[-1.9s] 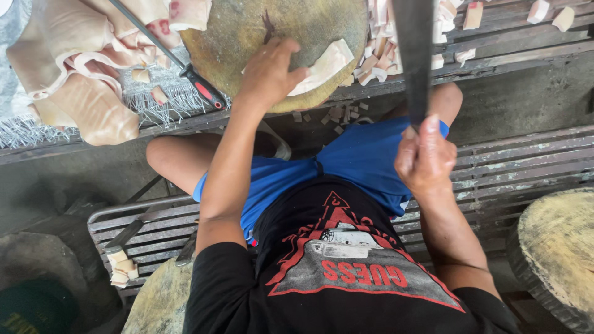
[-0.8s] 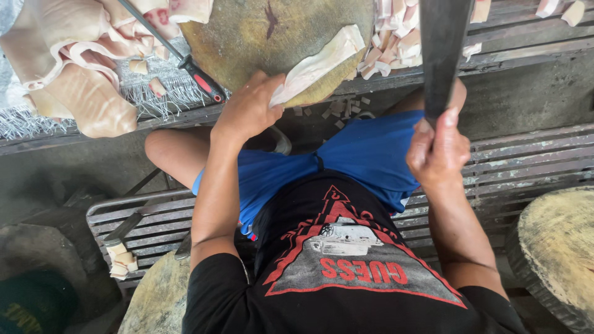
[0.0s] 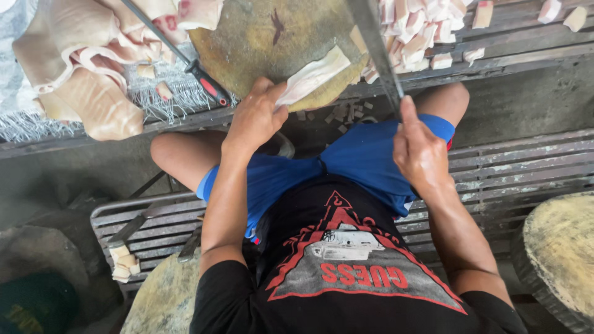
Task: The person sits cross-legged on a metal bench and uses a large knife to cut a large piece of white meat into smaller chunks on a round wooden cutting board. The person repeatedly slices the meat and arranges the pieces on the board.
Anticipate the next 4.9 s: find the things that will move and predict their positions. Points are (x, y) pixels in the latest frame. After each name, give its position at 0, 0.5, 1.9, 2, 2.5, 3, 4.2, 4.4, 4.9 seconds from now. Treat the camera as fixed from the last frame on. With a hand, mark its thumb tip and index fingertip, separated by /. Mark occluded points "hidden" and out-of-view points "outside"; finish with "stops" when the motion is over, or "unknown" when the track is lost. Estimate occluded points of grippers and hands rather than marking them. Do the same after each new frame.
large knife with wooden handle: (379, 56) (380, 57) (314, 74) (324, 67) (328, 68) (329, 76) (409, 32) (409, 40) (379, 50)
long tapered strip of white meat: (313, 75) (314, 71) (307, 73) (295, 82) (297, 85) (297, 89) hidden hidden hidden
rectangular strip of white meat: hidden hidden hidden hidden hidden hidden hidden (337, 61) (318, 69)
left hand: (285, 105)/(287, 79) (288, 105)/(288, 81) (296, 103)/(286, 73) (283, 108)/(278, 84) (288, 107)/(291, 99) (288, 101)/(285, 99) unknown
right hand: (403, 130)/(409, 98) (394, 131)/(401, 100) (369, 145)/(362, 114) (376, 141)/(369, 110) (375, 145)/(372, 117) (374, 147)/(372, 118) (417, 87)/(423, 52) (414, 104)/(427, 69) (400, 118)/(408, 86)

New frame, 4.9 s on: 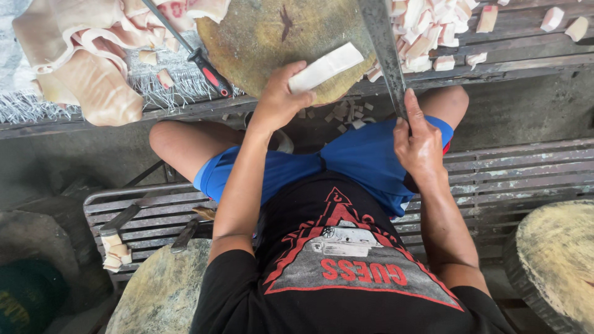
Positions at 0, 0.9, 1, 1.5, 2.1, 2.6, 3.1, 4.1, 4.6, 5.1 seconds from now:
large knife with wooden handle: (386, 51) (347, 50) (379, 52) (399, 52) (341, 61) (328, 67) (328, 71) (293, 14) outside outside
rectangular strip of white meat: (325, 68) (321, 63) (318, 67) (321, 69) (322, 72) (319, 76) (315, 79) hidden hidden hidden
large slab of white meat with skin: (97, 87) (97, 87) (97, 87) (97, 87) (97, 87) (97, 87) (97, 87) (97, 87) (97, 87) outside
left hand: (307, 88)/(301, 60) (299, 91)/(298, 68) (299, 90)/(299, 68) (303, 96)/(307, 72) (313, 96)/(311, 77) (314, 93)/(310, 78) (313, 98)/(308, 80) (210, 32)/(197, 8) (97, 41)/(71, 20) (112, 2)/(114, 1)
right hand: (404, 120)/(414, 89) (390, 134)/(389, 100) (405, 130)/(411, 99) (408, 130)/(419, 102) (388, 137)/(387, 104) (381, 141)/(378, 110) (380, 145)/(375, 114) (308, 57)/(311, 27) (237, 41)/(238, 26) (135, 21)/(128, 10)

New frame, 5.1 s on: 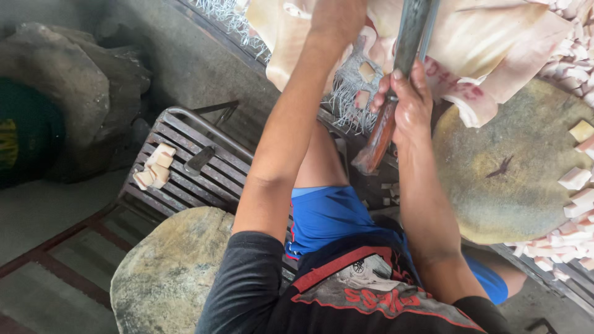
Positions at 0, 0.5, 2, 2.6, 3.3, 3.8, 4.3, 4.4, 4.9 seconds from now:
large knife with wooden handle: (409, 37) (439, 52) outside outside outside (585, 250) outside outside (555, 234)
large slab of white meat with skin: (408, 32) (392, 18) outside (582, 207) (564, 203) (568, 207) outside (589, 219) (576, 211)
left hand: (356, 4)/(356, 4) outside (587, 212)/outside (555, 173)/(546, 139) (505, 183)/(506, 166) (523, 187)/(541, 175) (579, 155)/(576, 167) (543, 169)/(534, 171) (491, 181)/(494, 159)
right hand: (397, 69)/(398, 54) (423, 107)/(428, 88) outside outside (565, 309)/(592, 291) (556, 302)/(582, 285) (588, 320)/outside (580, 317)/outside (534, 288)/(556, 265)

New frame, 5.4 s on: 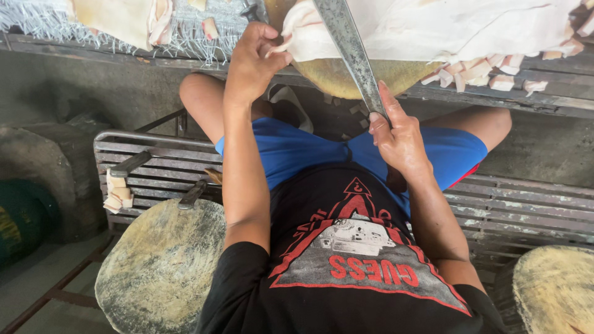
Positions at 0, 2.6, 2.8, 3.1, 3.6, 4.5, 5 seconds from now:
large knife with wooden handle: (355, 54) (480, 65) (482, 66) (473, 66) (463, 70) (455, 89) (439, 86)
large slab of white meat with skin: (408, 28) hidden (410, 36) (408, 36) (404, 37) (393, 57) (390, 69)
right hand: (373, 117)/(382, 82) (458, 131)/(487, 104) (458, 132)/(489, 103) (454, 135)/(483, 104) (450, 140)/(475, 110) (448, 160)/(466, 138) (438, 157)/(455, 135)

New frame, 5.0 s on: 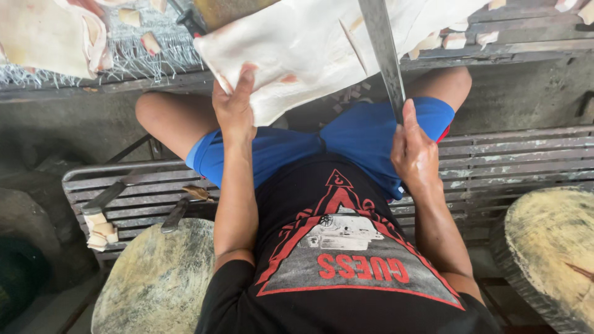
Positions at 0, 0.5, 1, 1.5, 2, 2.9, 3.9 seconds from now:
large knife with wooden handle: (385, 54) (372, 48) (375, 96) (378, 94) (358, 41) (422, 43) (536, 57)
large slab of white meat with skin: (334, 46) (349, 20) (335, 33) (339, 23) (339, 50) (442, 24) (436, 22)
cut-off sheet of white meat with red marks: hidden hidden hidden hidden hidden (292, 25) (271, 43)
left hand: (248, 71)/(234, 55) outside (223, 25)/(213, 19) outside (241, 80)/(232, 77) outside (420, 3)/outside
right hand: (401, 128)/(411, 102) (392, 123)/(401, 92) (401, 182)/(407, 154) (411, 175)/(413, 145) (382, 120)/(389, 87) (419, 116)/(441, 83) (477, 124)/(517, 107)

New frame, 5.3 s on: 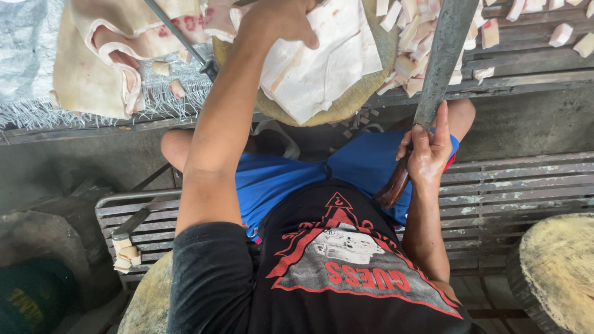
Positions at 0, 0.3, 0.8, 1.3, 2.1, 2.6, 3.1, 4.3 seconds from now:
large knife with wooden handle: (444, 56) (437, 53) (375, 31) (311, 24) (359, 25) (333, 32) (482, 42) (351, 89)
large slab of white meat with skin: (320, 58) (322, 56) (297, 54) (272, 50) (232, 43) (237, 43) (320, 61) (316, 86)
cut-off sheet of white meat with red marks: (276, 85) (276, 85) (271, 85) (258, 79) (237, 70) stops
left hand: (313, 48)/(316, 12) (310, 32)/(316, 15) (291, 14)/(284, 19) unknown
right hand: (419, 128)/(448, 100) (412, 127)/(442, 98) (370, 97)/(391, 57) (318, 75)/(331, 31) (356, 84)/(376, 46) (338, 86)/(351, 44) (445, 116)/(485, 79) (397, 159)/(396, 131)

